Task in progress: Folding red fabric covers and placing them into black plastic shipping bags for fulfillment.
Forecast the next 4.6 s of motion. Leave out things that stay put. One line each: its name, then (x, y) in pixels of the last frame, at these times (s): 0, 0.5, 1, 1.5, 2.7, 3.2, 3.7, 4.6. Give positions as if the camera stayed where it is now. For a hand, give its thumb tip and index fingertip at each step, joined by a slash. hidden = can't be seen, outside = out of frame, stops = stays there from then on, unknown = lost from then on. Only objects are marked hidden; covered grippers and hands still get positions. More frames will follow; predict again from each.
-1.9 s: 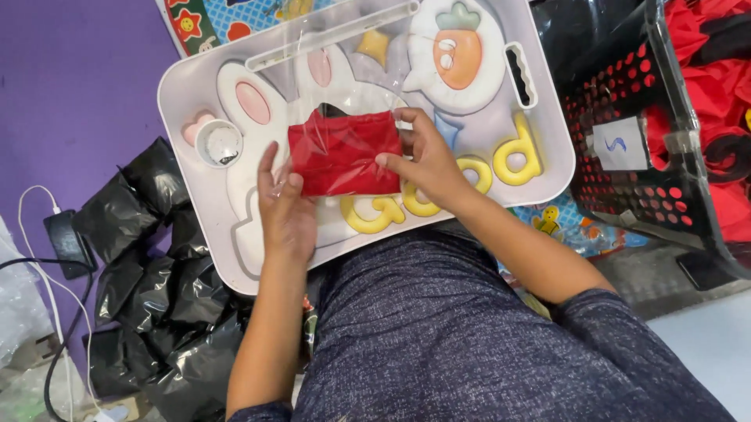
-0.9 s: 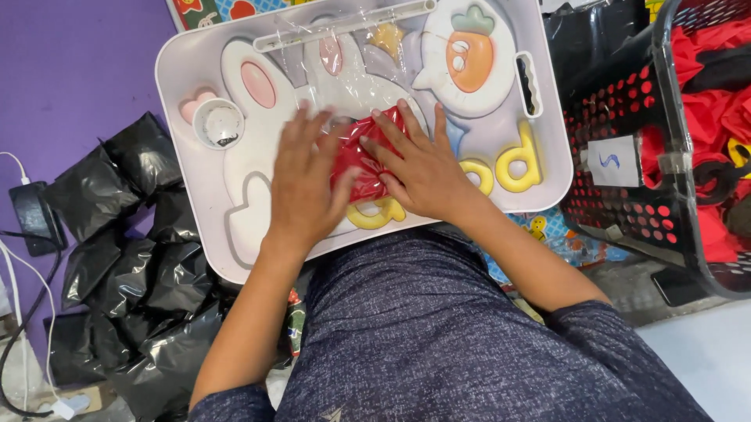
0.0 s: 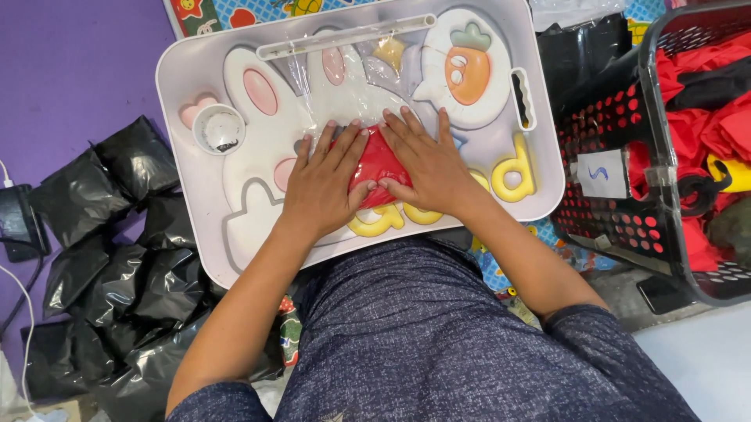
left hand: (374, 181)/(366, 134) (373, 183)/(366, 137) (370, 188)/(361, 139) (371, 184)/(364, 140) (308, 101)/(292, 99) (309, 104)/(309, 116) (298, 109)/(298, 99) (347, 197)/(362, 162)
right hand: (381, 183)/(381, 127) (383, 190)/(379, 128) (394, 50)/(406, 23) (378, 163)/(366, 125) (405, 208)/(376, 172) (409, 210)/(379, 171) (409, 209)/(379, 170) (420, 205)/(388, 167)

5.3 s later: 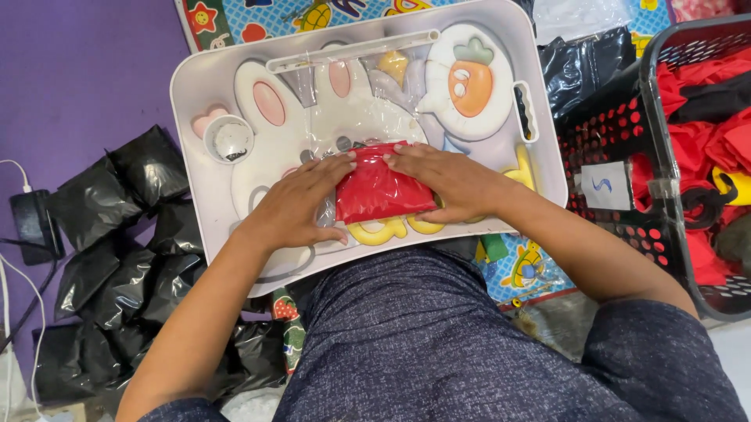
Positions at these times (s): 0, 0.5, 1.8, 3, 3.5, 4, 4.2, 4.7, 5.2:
folded red fabric cover in clear plastic sleeve: (381, 183) (379, 169) (352, 115) (358, 118) (359, 112) (350, 111) (354, 124) (354, 121) (351, 130)
black plastic shipping bag: (584, 70) (584, 70) (584, 70) (584, 70) (584, 70) (584, 70) (584, 70) (571, 48) (571, 44)
left hand: (349, 241)/(356, 165) (327, 189)/(342, 156) (319, 106)/(308, 111) (365, 115)/(346, 73) (366, 110)/(349, 70) (366, 101)/(353, 79) (361, 116)/(343, 90) (364, 112)/(358, 85) (362, 118)/(357, 92)
right hand: (422, 214)/(392, 165) (421, 183)/(394, 147) (359, 121)/(351, 76) (361, 130)/(353, 79) (364, 124)/(358, 75) (387, 102)/(381, 52) outside (534, 81)/(532, 80) (507, 66)/(526, 63)

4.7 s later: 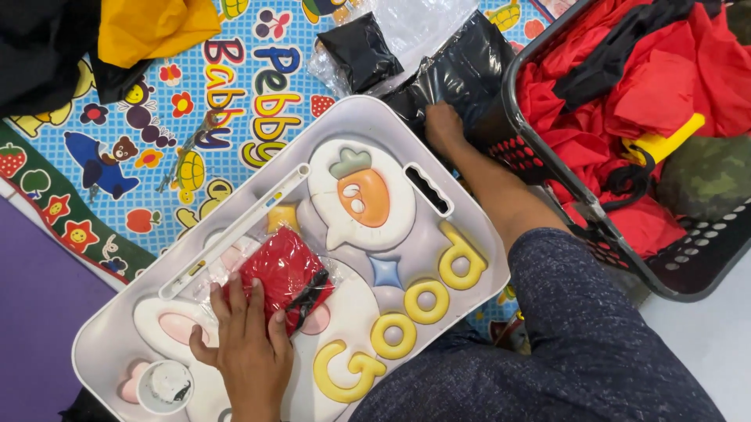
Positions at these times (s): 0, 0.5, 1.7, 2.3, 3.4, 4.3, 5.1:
folded red fabric cover in clear plastic sleeve: (282, 278) (282, 288) (275, 257) (275, 257) (295, 254) (360, 320) (338, 289)
black plastic shipping bag: (454, 77) (452, 75) (308, 199) (205, 382) outside (201, 373) (197, 387)
left hand: (278, 312)/(259, 286) (279, 317)/(261, 293) (233, 373)/(205, 362) outside outside (250, 350)/(246, 349) (271, 354)/(265, 347)
right hand: (436, 122)/(434, 120) (404, 121)/(420, 106) (305, 192)/(290, 184) (230, 334)/(193, 330) (295, 265)/(282, 237) (363, 350)/(364, 317) (350, 333)/(339, 279)

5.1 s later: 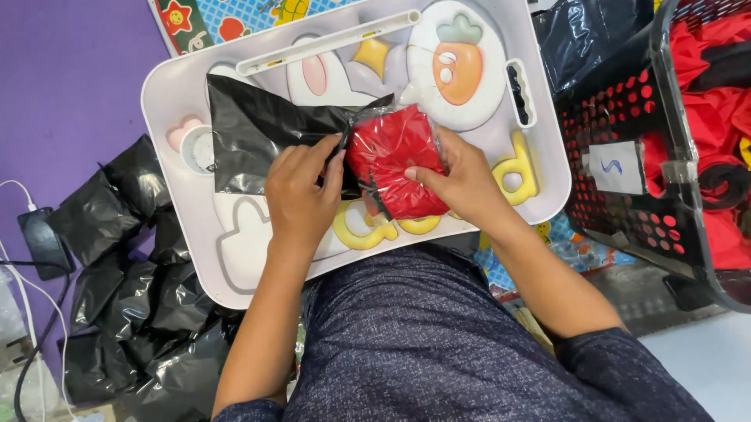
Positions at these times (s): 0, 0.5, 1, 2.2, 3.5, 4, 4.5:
folded red fabric cover in clear plastic sleeve: (397, 162) (392, 174) (384, 177) (397, 158) (390, 143) stops
black plastic shipping bag: (276, 135) (278, 124) (291, 111) (286, 121) (285, 104) (286, 112) (294, 113)
left hand: (340, 149)/(340, 137) (341, 163)/(341, 141) (324, 192)/(293, 169) (339, 199)/(329, 185) (339, 181)/(327, 180) (357, 189)/(345, 189) (355, 195)/(337, 176)
right hand: (406, 180)/(416, 131) (399, 185)/(399, 154) (386, 183)/(393, 158) (391, 153)/(405, 132) (369, 150)/(404, 124) (377, 148)/(399, 131) (368, 156)/(399, 130)

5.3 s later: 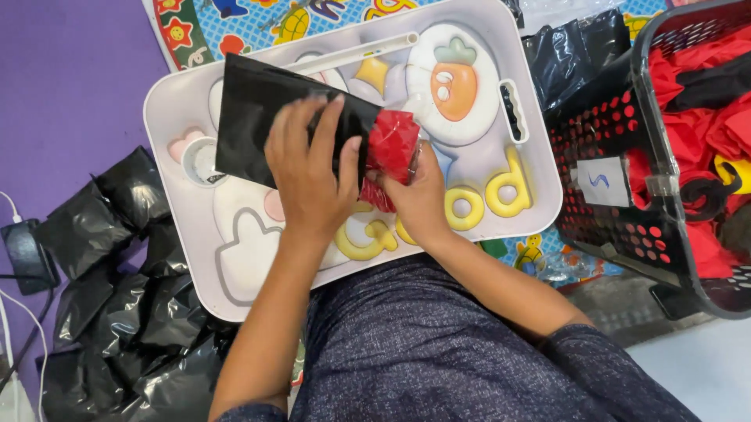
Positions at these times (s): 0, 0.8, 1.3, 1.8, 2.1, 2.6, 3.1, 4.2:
folded red fabric cover in clear plastic sleeve: (387, 148) (410, 126) (404, 130) (391, 128) (391, 126) (408, 113) (366, 135) (401, 124)
black plastic shipping bag: (287, 123) (318, 53) (337, 64) (333, 62) (342, 73) (328, 53) (328, 57) (350, 41)
left hand: (360, 140)/(346, 109) (351, 153)/(356, 146) (353, 159)/(365, 137) (376, 183)/(381, 172) (350, 194)/(360, 193) (404, 142)/(402, 89) (360, 119)/(378, 114) (358, 126)/(331, 97)
right hand: (368, 175)/(392, 152) (387, 142)/(408, 111) (400, 136)/(406, 116) (383, 134)/(390, 118) (377, 133)/(384, 117) (393, 147)/(388, 134) (384, 153)/(374, 139) (403, 121)/(398, 119)

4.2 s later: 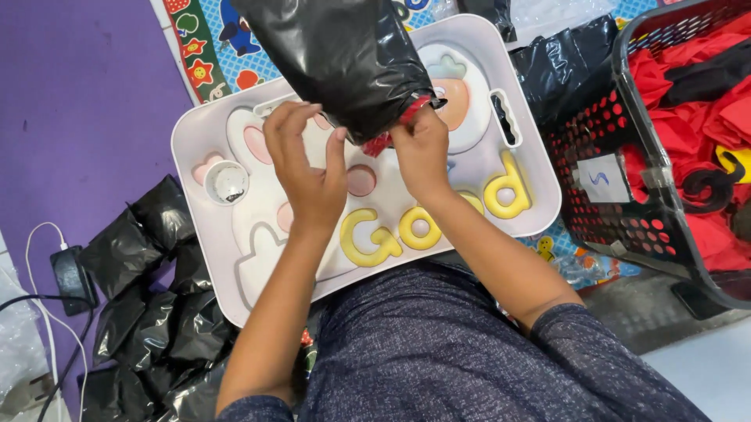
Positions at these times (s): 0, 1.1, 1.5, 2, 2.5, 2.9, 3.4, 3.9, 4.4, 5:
black plastic shipping bag: (338, 53) (338, 60) (336, 63) (316, 61) (319, 85) (326, 99) (332, 116) (334, 126) (360, 130) (368, 173)
left hand: (349, 129)/(322, 104) (359, 155)/(336, 122) (396, 124)/(405, 123) (319, 117)/(273, 111) (324, 122)/(304, 106) (300, 123)/(287, 103) (322, 146)/(296, 116) (290, 152)/(290, 124) (280, 159)/(235, 143) (328, 170)/(327, 132)
right hand: (395, 123)/(390, 122) (371, 115)/(372, 106) (375, 127)/(381, 154) (358, 118)/(370, 138) (352, 136)/(364, 146) (358, 152)/(367, 153) (358, 174)/(364, 169) (354, 189)/(356, 179) (363, 189)/(360, 174) (369, 194)/(361, 176)

